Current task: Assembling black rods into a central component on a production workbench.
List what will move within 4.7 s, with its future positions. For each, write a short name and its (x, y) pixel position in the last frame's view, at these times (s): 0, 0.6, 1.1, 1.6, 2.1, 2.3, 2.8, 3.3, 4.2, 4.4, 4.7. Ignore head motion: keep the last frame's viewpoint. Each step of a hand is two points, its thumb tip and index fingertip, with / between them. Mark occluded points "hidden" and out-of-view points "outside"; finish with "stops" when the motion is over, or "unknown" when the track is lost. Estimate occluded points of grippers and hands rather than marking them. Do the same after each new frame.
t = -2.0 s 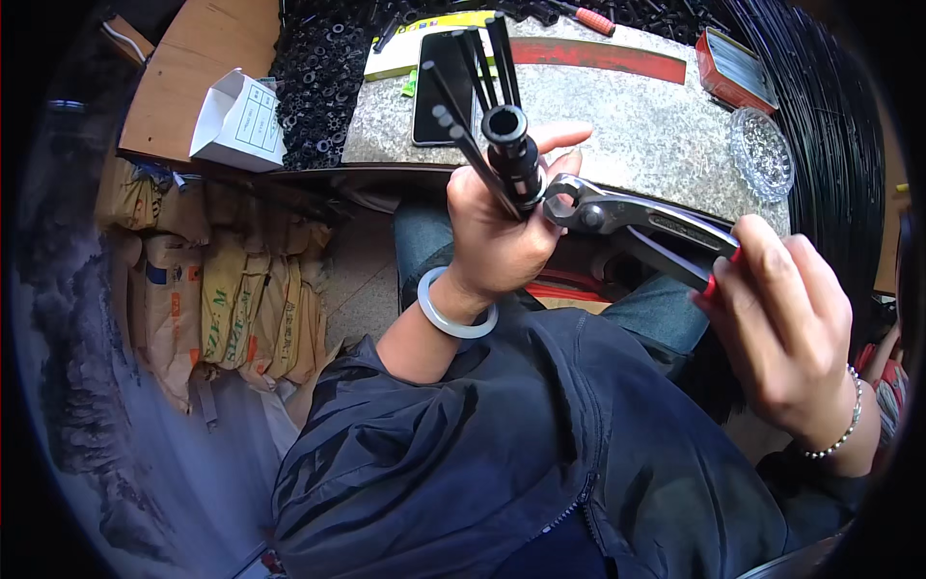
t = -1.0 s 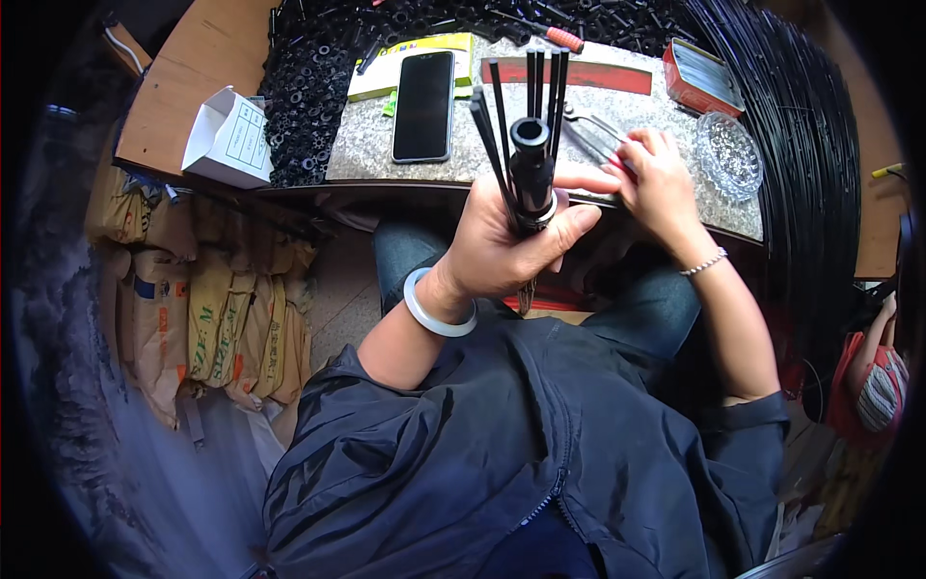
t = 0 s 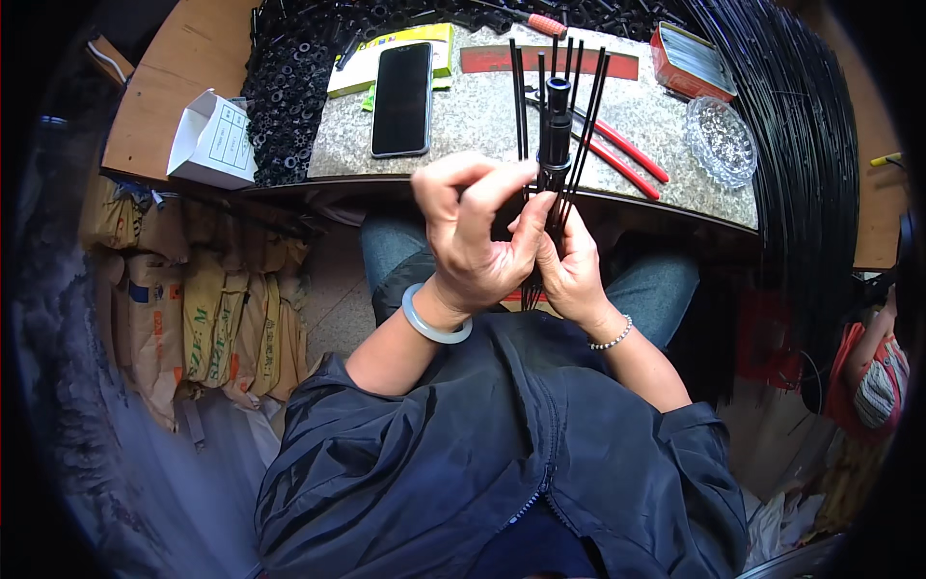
black umbrella rib and shaft assembly: (550, 188) (546, 185) (547, 183) (538, 186) (503, 172) (504, 178) (532, 190) (536, 157) (534, 183) (539, 200) (543, 186)
black plastic tubular sleeve: (556, 119) (550, 121) (552, 122) (541, 111) hidden hidden hidden hidden (534, 120) hidden hidden
left hand: (544, 198)/(521, 156) (532, 189)/(518, 178) (557, 206)/(527, 158) (552, 188)/(527, 127) (496, 86)/(491, 58) (473, 38)/(471, 15) (517, 35)/(513, 7) (566, 159)/(553, 129) (546, 167)/(541, 124) (550, 144)/(542, 101) (527, 63)/(520, 24)
right hand: (528, 232)/(528, 206) (549, 223)/(542, 206) (552, 226)/(544, 213) (552, 217)/(539, 206) (591, 241)/(590, 219) (608, 247)/(603, 234) (569, 276)/(574, 255) (529, 265)/(538, 259) (571, 249)/(578, 252) (579, 243)/(584, 245) (595, 227)/(600, 227)

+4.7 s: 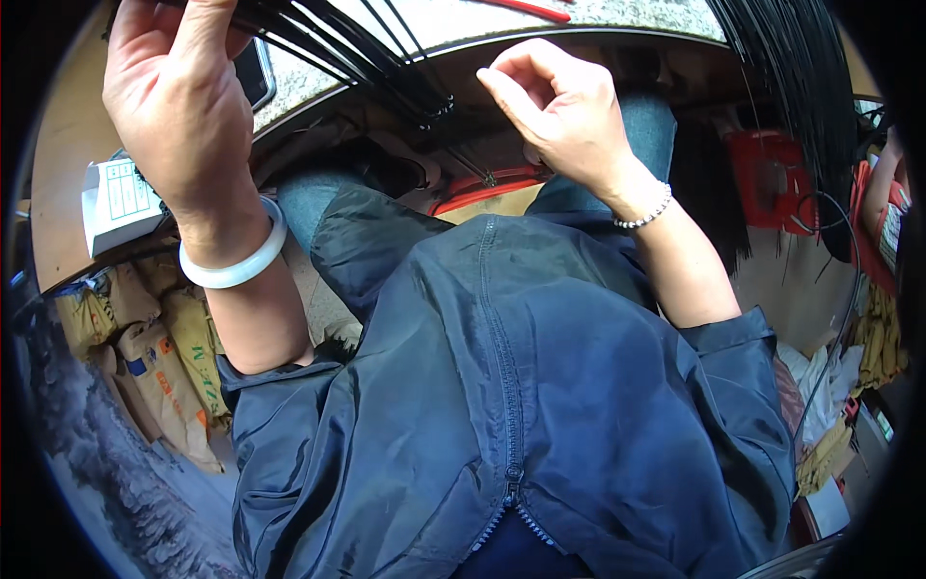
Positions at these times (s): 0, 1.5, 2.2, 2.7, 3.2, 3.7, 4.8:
black umbrella rib and shaft assembly: (347, 51) (390, 66) (379, 76) (386, 90) (384, 74) (372, 89) (385, 89)
right hand: (491, 80)/(500, 78) (440, 174)/(454, 158) (468, 148)/(472, 146) (457, 74)/(467, 75) (453, 54)/(466, 63) (465, 137)/(477, 136) (485, 145)/(491, 143)

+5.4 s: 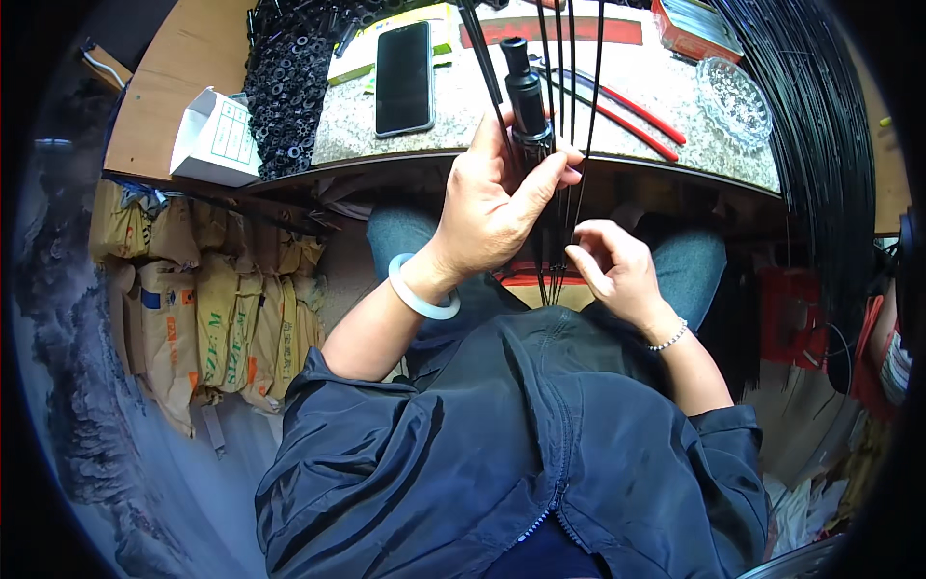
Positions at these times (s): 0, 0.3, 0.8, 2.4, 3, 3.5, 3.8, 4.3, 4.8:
red-handled pincers: (616, 110) (616, 110) (616, 110) (616, 110) (616, 110) (594, 92) (613, 83) (551, 38) (551, 38)
black plastic tubular sleeve: (522, 84) (541, 89) (538, 87) (546, 100) (541, 103) (520, 107) (512, 106) (535, 108) (562, 91)
left hand: (559, 164)/(546, 114) (560, 172)/(557, 111) (562, 172)/(547, 115) (561, 179)/(552, 128) (562, 186)/(551, 125) (557, 175)/(546, 132) (550, 174)/(540, 130) (567, 176)/(552, 127) (578, 181)/(570, 119)
right hand: (576, 250)/(581, 235) (569, 214)/(582, 184) (562, 189)/(568, 154) (583, 174)/(586, 164) (580, 191)/(587, 166) (616, 119)/(630, 108) (634, 128)/(644, 126) (648, 114)/(654, 94) (550, 101)/(553, 82)

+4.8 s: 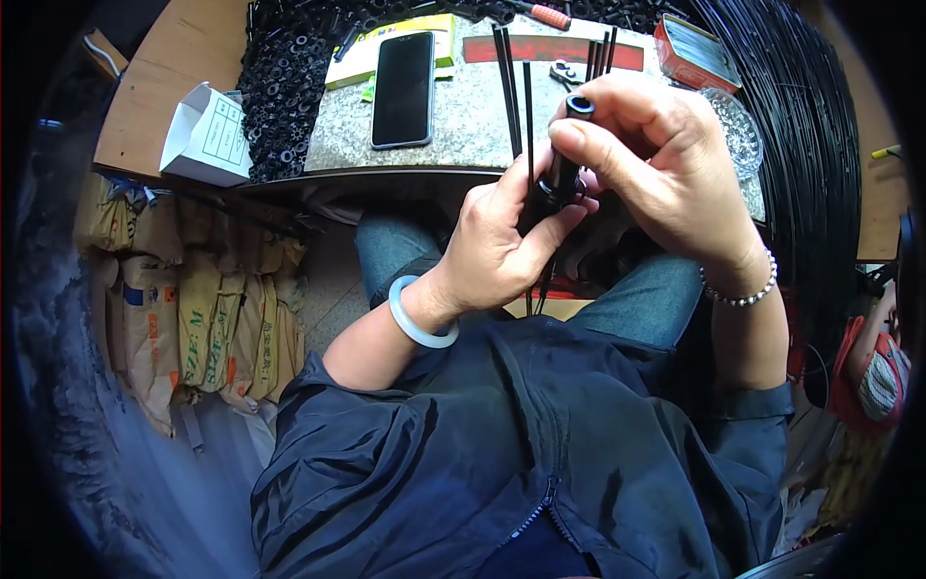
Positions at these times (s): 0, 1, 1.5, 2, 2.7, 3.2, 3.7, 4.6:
black plastic tubular sleeve: (572, 130) (567, 130) (564, 112) (564, 120) (565, 113) (565, 117) (569, 123) (575, 118)
left hand: (575, 212)/(572, 151) (564, 210)/(558, 126) (565, 195)/(555, 123) (551, 201)/(560, 145) (543, 201)/(537, 181) (542, 203)/(533, 191) (540, 207)/(534, 172) (572, 210)/(568, 146)
right hand: (560, 141)/(563, 119) (559, 123)/(560, 112) (538, 122)/(573, 125) (535, 131)/(578, 136) (530, 140)/(588, 131) (524, 151)/(594, 136) (533, 145)/(583, 126) (557, 134)/(562, 108)

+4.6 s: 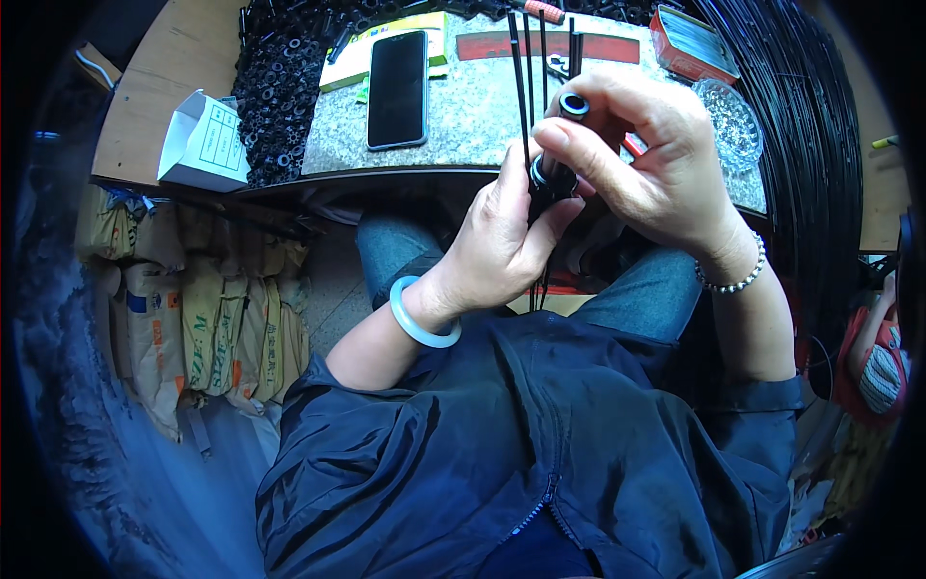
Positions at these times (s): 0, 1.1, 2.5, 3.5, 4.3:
black umbrella rib and shaft assembly: (548, 188) (529, 191) (556, 203) (549, 201) (566, 207)
red-handled pincers: (615, 130) (602, 104) (644, 274) (626, 288) (652, 276)
black plastic tubular sleeve: (570, 116) (546, 89) stops
left hand: (571, 208)/(565, 143) (553, 196)/(548, 166) (579, 218)/(565, 176) (570, 221)/(550, 163) (579, 232)/(571, 158)
right hand: (552, 132)/(557, 105) (619, 135)/(636, 124) (677, 348)/(678, 331) (661, 350)/(631, 326) (702, 340)/(708, 334)

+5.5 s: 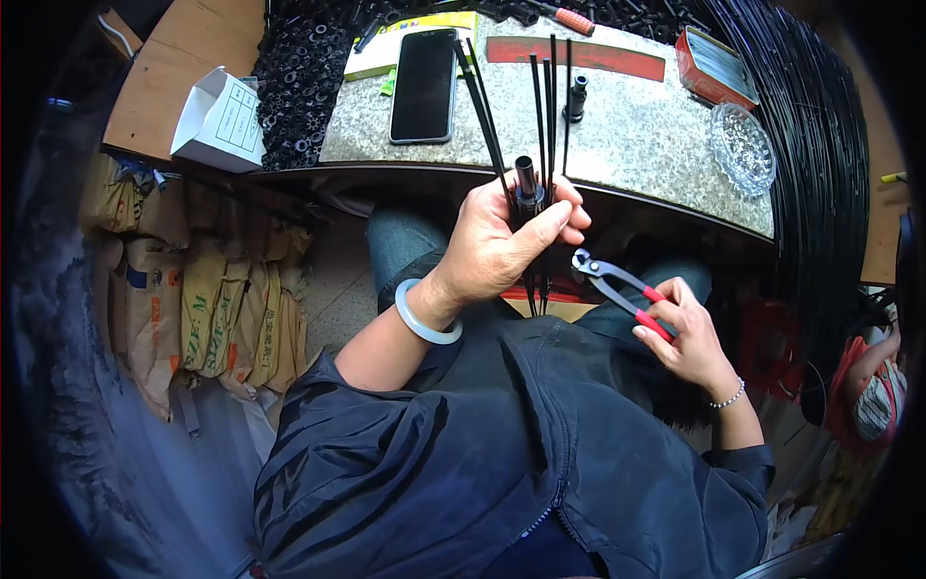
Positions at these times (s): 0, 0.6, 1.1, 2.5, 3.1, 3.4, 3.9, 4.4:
black umbrella rib and shaft assembly: (530, 206) (559, 222) (562, 228) stops
red-handled pincers: (625, 292) (656, 153) (673, 170) stops
left hand: (566, 206)/(572, 201) (596, 242)/(609, 215) (599, 248)/(600, 220) (594, 250)/(590, 194) (595, 253)/(575, 204) (595, 247)/(576, 205) stops
right hand: (644, 333)/(656, 320) (664, 180)/(677, 162) (595, 205)/(600, 190) (597, 241)/(594, 212) (600, 240)/(616, 209) (609, 231)/(613, 212) (603, 218)/(597, 195) (608, 212)/(613, 182)

